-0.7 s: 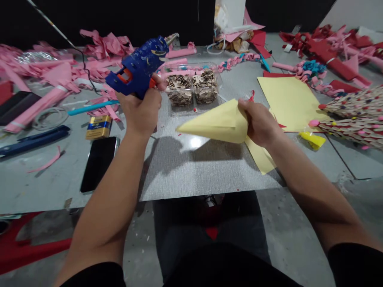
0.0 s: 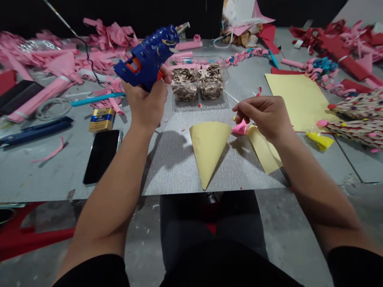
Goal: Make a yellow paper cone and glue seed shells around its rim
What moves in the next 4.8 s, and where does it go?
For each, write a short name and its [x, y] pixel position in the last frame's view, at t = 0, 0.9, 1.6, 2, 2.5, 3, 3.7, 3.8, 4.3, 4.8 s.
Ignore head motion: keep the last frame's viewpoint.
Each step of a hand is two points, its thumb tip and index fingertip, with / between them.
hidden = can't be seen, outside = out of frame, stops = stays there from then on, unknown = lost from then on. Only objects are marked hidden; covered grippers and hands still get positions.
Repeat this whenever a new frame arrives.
blue hot glue gun: [150, 56] hidden [130, 43] [139, 50] [148, 59] [166, 77] [204, 115] [204, 113] [199, 109] [198, 108]
yellow paper cone: [209, 148] [209, 148] [225, 102] [228, 105] [221, 110] [234, 89] [231, 89] [230, 89] [235, 87] [242, 82]
right hand: [234, 103]/[234, 112] [218, 125]/[211, 115] [234, 99]/[230, 96] [230, 106]/[236, 93] [233, 120]/[232, 96] [255, 92]/[242, 88] [252, 93]/[235, 91] [252, 93]/[236, 89] [258, 89]/[240, 88] [251, 94]/[245, 84]

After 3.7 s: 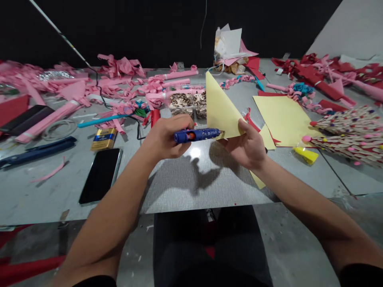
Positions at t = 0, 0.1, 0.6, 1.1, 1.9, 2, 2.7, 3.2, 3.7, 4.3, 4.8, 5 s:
blue hot glue gun: [197, 135] [198, 134] [193, 130] [191, 129] [173, 125] [177, 129] [181, 144] stops
yellow paper cone: [221, 112] [221, 112] [225, 110] [230, 106] [241, 103] [242, 102] [244, 102] [243, 102] [240, 98] [237, 97] [236, 94] [235, 94]
small tan shell piece: hidden hidden hidden hidden hidden hidden hidden hidden [200, 82] [233, 121] stops
left hand: [190, 143]/[187, 138] [190, 142]/[185, 138] [184, 140]/[181, 136] [183, 139]/[178, 135] [164, 130]/[170, 125] [166, 135]/[176, 126] [179, 127]/[191, 121] [199, 99]/[199, 99] [203, 84]/[203, 83] [235, 121]/[232, 124] [231, 121]/[229, 125] [231, 121]/[228, 125]
right hand: [238, 117]/[225, 114] [238, 117]/[225, 112] [243, 113]/[229, 111] [238, 117]/[233, 108] [253, 108]/[248, 105] [258, 106]/[251, 103] [261, 106]/[256, 102] [259, 106]/[256, 104] [253, 106]/[249, 106] [240, 109]/[242, 108] stops

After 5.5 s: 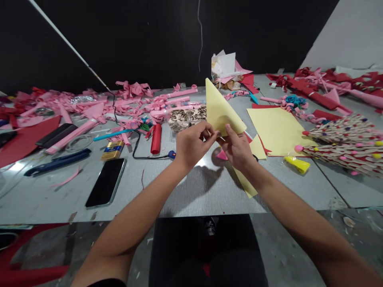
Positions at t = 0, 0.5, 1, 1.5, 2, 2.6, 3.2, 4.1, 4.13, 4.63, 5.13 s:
yellow paper cone: [221, 112] [222, 113] [232, 112] stops
small tan shell piece: [218, 132] [218, 132] [229, 127] [231, 125] [231, 127] [226, 132] stops
small tan shell piece: hidden hidden hidden hidden [201, 118] [213, 128] [219, 133] stops
left hand: [217, 132]/[211, 136] [217, 131]/[212, 135] [188, 106]/[190, 112] [201, 112]/[198, 107] [199, 118]/[203, 118] [214, 128]/[211, 128] [224, 134]/[217, 137] [223, 131]/[214, 138] [223, 131]/[214, 138] [222, 130]/[211, 139] [221, 131]/[209, 141]
right hand: [224, 123]/[225, 122] [224, 124]/[225, 123] [232, 119]/[233, 119] [231, 118]/[234, 115] [231, 119]/[234, 121] [228, 124]/[231, 121] [233, 120]/[230, 119] [230, 122]/[228, 118] [230, 122]/[228, 118] [230, 122]/[230, 119] [233, 120]/[231, 119]

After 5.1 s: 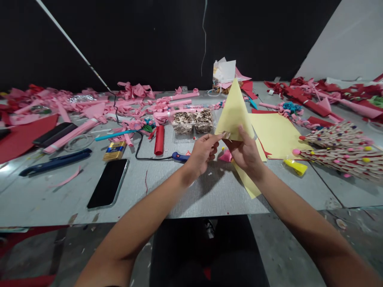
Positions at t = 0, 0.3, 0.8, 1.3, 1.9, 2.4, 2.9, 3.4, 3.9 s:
yellow paper cone: [235, 114] [238, 118] [241, 116] [241, 116] [239, 119] [240, 118] [232, 120] [227, 124] [230, 124]
small tan shell piece: [229, 136] [237, 129] [242, 127] [240, 129] [238, 130] [240, 130] [238, 135] [235, 140] [237, 139]
small tan shell piece: [224, 135] [234, 129] [239, 128] [237, 128] [235, 130] [237, 130] [234, 135] [231, 141] [233, 140]
small tan shell piece: hidden hidden hidden hidden hidden [209, 113] [212, 141] [211, 139] [218, 139]
left hand: [226, 133]/[214, 143] [196, 116]/[199, 126] [201, 112]/[198, 116] unknown
right hand: [238, 123]/[236, 122] [245, 118]/[241, 119] [245, 119]/[245, 120] [244, 119]/[244, 119] [242, 120]/[241, 119] [242, 120]/[243, 120] [238, 124]/[237, 123] [233, 128]/[233, 126] [235, 126]/[233, 125]

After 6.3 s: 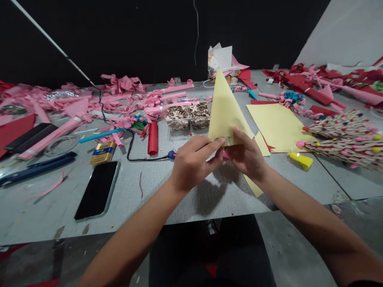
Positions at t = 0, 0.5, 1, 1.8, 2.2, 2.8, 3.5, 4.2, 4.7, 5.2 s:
yellow paper offcut strip: [254, 186] [254, 186] [254, 186] [266, 181] [271, 175] stops
small tan shell piece: [230, 141] [231, 141] [231, 139] [222, 141] [215, 143] hidden hidden [215, 137] stops
small tan shell piece: [226, 141] [227, 141] [225, 139] [217, 141] [210, 140] hidden hidden [210, 137] stops
small tan shell piece: [221, 141] [223, 141] [219, 140] [211, 141] [203, 138] [203, 137] [206, 137] [205, 137] stops
left hand: [220, 149]/[228, 143] [221, 151]/[230, 143] [221, 140]/[213, 148] [214, 136]/[209, 143] [207, 133]/[198, 142] [212, 136]/[198, 144] [216, 135]/[199, 144] [210, 132]/[198, 146] stops
right hand: [232, 127]/[230, 124] [233, 126]/[230, 123] [235, 125]/[235, 116] [225, 136]/[227, 118] [219, 140]/[218, 124] [223, 138]/[219, 128] [223, 135]/[221, 129] [223, 135]/[221, 127] [222, 135]/[222, 126] [221, 136]/[222, 129]

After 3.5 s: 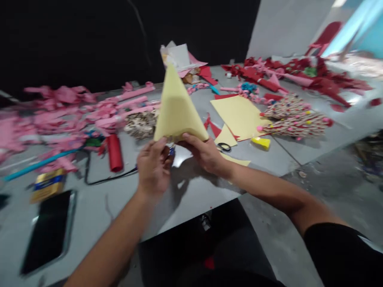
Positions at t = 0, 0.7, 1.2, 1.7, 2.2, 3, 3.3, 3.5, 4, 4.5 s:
yellow paper cone: [178, 111] [178, 110] [178, 109] [176, 110] [178, 109] [178, 107] [177, 107] [178, 107] [180, 107] [186, 102]
small tan shell piece: hidden [175, 139] [175, 139] [174, 140] [175, 139] [175, 138] [175, 137] [175, 137] [177, 135] [182, 129]
small tan shell piece: hidden [170, 139] [169, 139] [169, 141] [170, 140] [169, 138] [170, 137] [170, 137] [171, 136] [176, 130]
small tan shell piece: [164, 140] [163, 141] [161, 141] [161, 142] [163, 141] [162, 139] [162, 139] [162, 139] [162, 137] [170, 130]
left hand: [172, 137]/[159, 149] [166, 135]/[160, 152] [164, 135]/[160, 150] [163, 135]/[158, 151] [164, 135]/[161, 149] [164, 136]/[161, 148] [164, 136]/[160, 149] [160, 135]/[158, 149] [156, 136]/[157, 148] [146, 135]/[157, 136]
right hand: [180, 135]/[180, 130] [180, 135]/[181, 128] [180, 135]/[181, 126] [179, 137]/[181, 130] [179, 136]/[181, 129] [179, 135]/[181, 127] [179, 134]/[182, 127] [180, 133]/[182, 130] [181, 132]/[183, 127] [187, 125]/[189, 122]

